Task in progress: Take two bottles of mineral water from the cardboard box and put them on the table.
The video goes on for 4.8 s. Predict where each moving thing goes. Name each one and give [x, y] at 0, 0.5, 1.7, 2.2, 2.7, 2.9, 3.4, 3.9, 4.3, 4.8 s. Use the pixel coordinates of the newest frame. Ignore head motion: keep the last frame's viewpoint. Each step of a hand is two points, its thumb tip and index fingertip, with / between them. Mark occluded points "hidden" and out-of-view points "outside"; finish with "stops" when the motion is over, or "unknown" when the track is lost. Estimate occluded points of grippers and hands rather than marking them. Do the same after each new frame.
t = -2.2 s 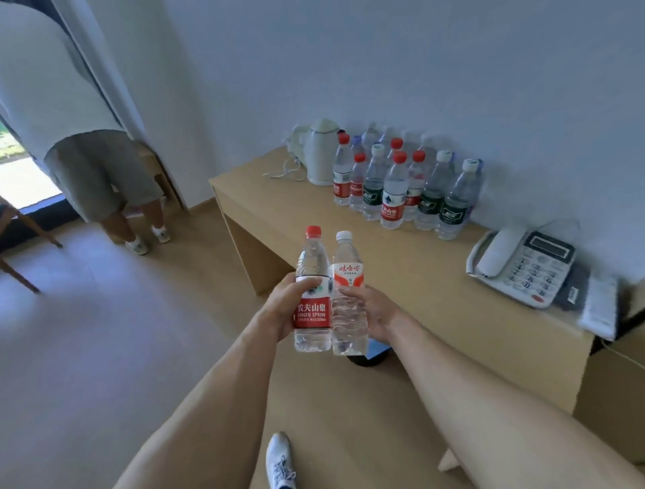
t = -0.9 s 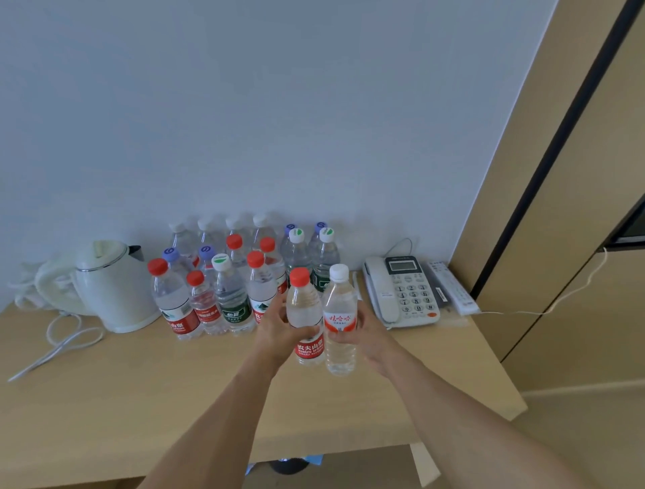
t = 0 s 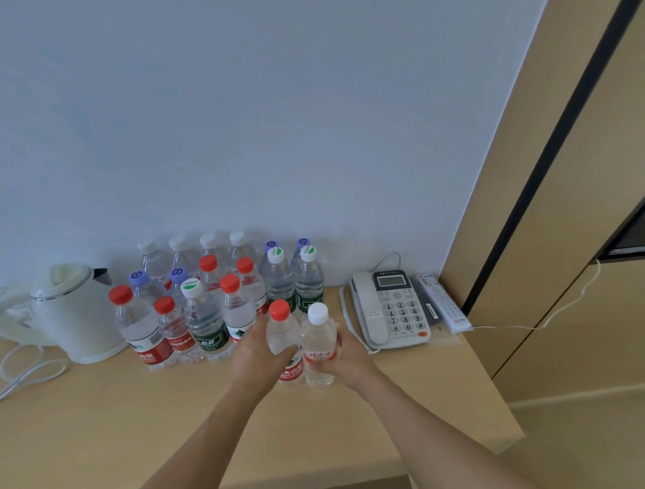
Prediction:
red-capped water bottle with red and white label: [286, 343] [287, 342] [275, 314] stops
white-capped water bottle with orange-red label: [319, 345] [319, 343] [306, 313] stops
left hand: [295, 346]/[278, 318] [289, 319]/[279, 300] [269, 284]/[266, 272] stops
right hand: [306, 366]/[318, 329] [310, 349]/[319, 311] [302, 316]/[311, 283] [301, 312]/[307, 279] [303, 312]/[308, 281] [303, 310]/[308, 281] stops

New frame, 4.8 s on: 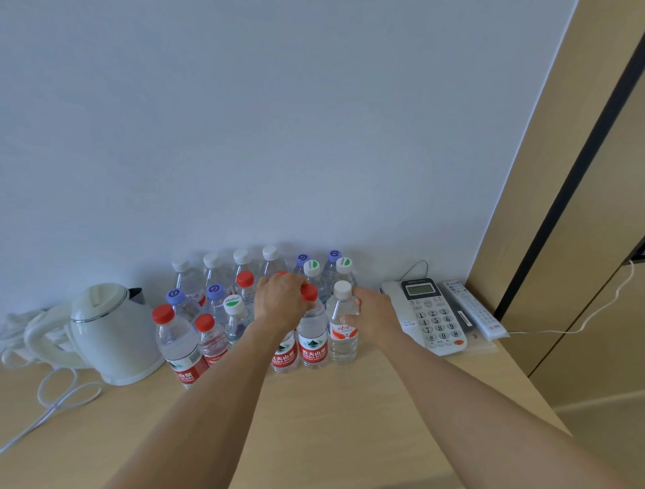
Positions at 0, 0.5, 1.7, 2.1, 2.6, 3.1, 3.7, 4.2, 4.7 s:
left hand: [312, 296]/[303, 286] [309, 296]/[302, 288] [279, 302]/[274, 288] [280, 305]/[275, 284] [241, 316]/[241, 292] [242, 315]/[240, 293] [240, 314]/[237, 294] [208, 318]/[204, 294] [209, 329]/[201, 317]
right hand: [342, 318]/[347, 296] [343, 318]/[345, 297] [342, 319]/[348, 301] [343, 320]/[347, 298] [343, 320]/[345, 298] [345, 318]/[346, 296] [327, 304]/[340, 271] [272, 313]/[266, 284] [270, 306]/[261, 290]

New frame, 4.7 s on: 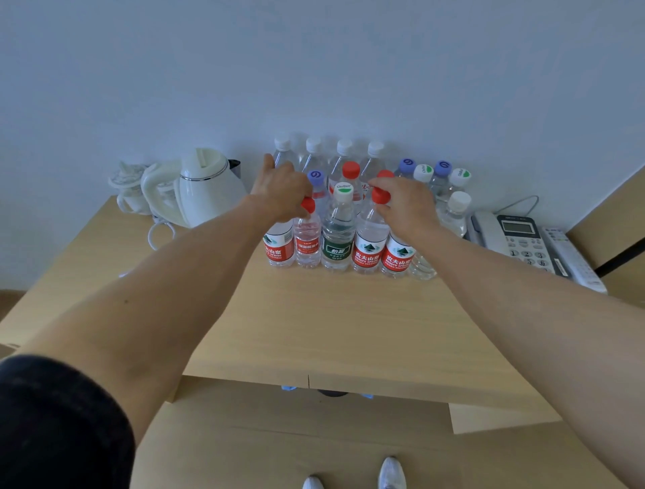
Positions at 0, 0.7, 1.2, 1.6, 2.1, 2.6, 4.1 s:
left hand: [308, 212]/[300, 200] [297, 212]/[297, 181] [284, 206]/[271, 186] [285, 207]/[270, 188] [287, 208]/[274, 185] [283, 156]/[275, 147] [354, 174]/[344, 163]
right hand: [378, 201]/[370, 184] [377, 203]/[371, 180] [377, 203]/[371, 181] [376, 203]/[370, 179] [388, 201]/[371, 179] [441, 164]/[422, 145] [465, 177]/[466, 171]

